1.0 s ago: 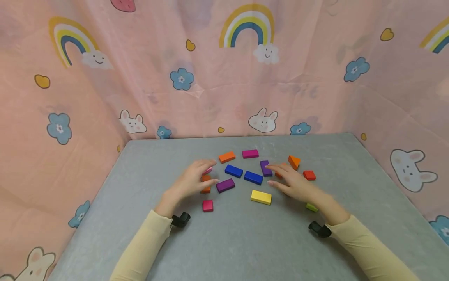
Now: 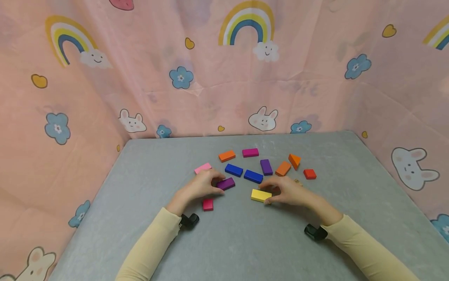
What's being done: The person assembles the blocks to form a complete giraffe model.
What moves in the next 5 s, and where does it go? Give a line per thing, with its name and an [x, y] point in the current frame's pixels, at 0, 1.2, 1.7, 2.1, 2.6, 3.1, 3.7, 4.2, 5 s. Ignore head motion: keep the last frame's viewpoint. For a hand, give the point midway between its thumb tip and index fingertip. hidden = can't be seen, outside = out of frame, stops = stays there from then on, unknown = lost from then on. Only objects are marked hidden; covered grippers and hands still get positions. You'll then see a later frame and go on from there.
dark purple rectangular block: [226, 184] [230, 186] [234, 196] [238, 202] [239, 205] stops
yellow rectangular block: [262, 196] [261, 196] [261, 196] [261, 196] [261, 196] [261, 196] [261, 195] [261, 196] [241, 190]
left hand: [232, 186] [234, 187] [238, 197] [242, 202] [243, 205] [243, 204] [239, 214] stops

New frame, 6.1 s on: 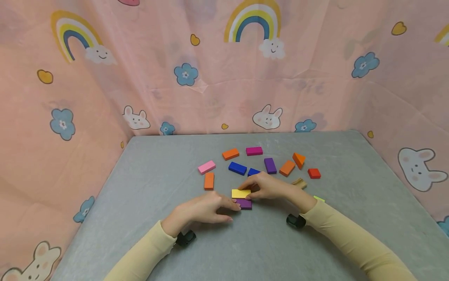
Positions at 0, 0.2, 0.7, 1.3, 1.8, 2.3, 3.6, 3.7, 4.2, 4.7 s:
tan wooden block: [300, 183] [300, 183] [300, 183] [300, 183] [298, 187] [298, 186] [269, 196] [268, 197] [263, 201] [262, 203]
right hand: [248, 193] [248, 193] [267, 180] [297, 178] [304, 181] [303, 183] [277, 195] [276, 196] [272, 200] [270, 203]

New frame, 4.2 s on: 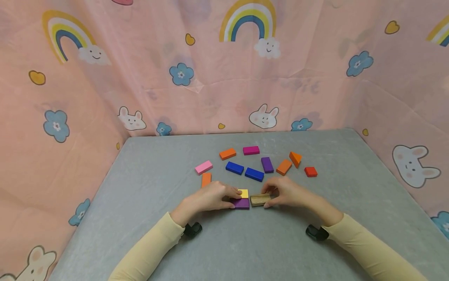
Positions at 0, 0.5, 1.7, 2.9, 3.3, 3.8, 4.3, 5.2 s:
blue rectangular block: [255, 174] [255, 174] [255, 174] [255, 174] [255, 174] [254, 175] [254, 175] [259, 182]
right hand: [269, 199] [268, 202] [273, 203] [272, 196] [265, 175] [261, 173] [261, 175] [267, 181]

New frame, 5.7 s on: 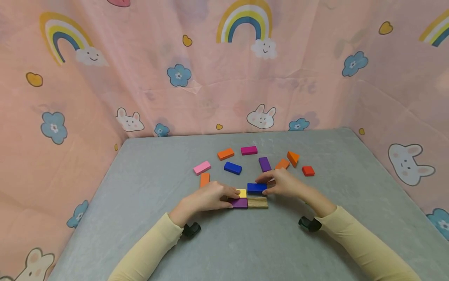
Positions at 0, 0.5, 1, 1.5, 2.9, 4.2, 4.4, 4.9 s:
right hand: [265, 187] [264, 191] [263, 193] [263, 194] [278, 172] [290, 164] stops

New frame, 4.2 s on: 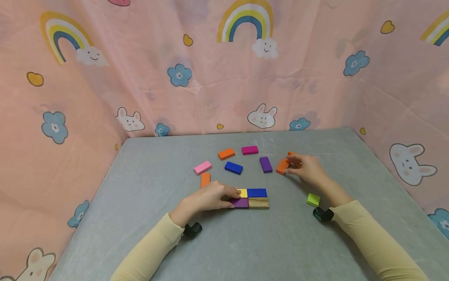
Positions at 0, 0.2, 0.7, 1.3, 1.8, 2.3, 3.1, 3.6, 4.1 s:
orange rectangular block: [283, 166] [283, 167] [281, 168] [281, 168] [280, 169] [276, 181] [271, 209] [268, 217] [268, 219]
right hand: [291, 164] [290, 164] [288, 166] [288, 168] [286, 169] [283, 181] [277, 208] [274, 215] [275, 217]

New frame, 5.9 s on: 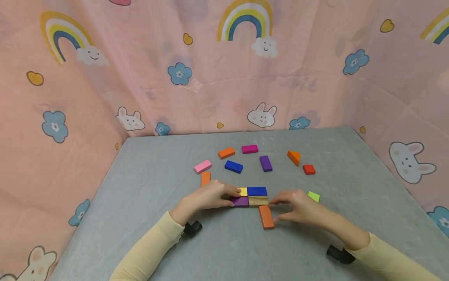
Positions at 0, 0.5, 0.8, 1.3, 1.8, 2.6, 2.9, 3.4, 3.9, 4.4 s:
left hand: [244, 200] [244, 200] [244, 200] [244, 200] [244, 200] [244, 200] [244, 200] [225, 181] [213, 179] [212, 179]
right hand: [276, 212] [272, 220] [272, 221] [271, 221] [271, 220] [267, 205] stops

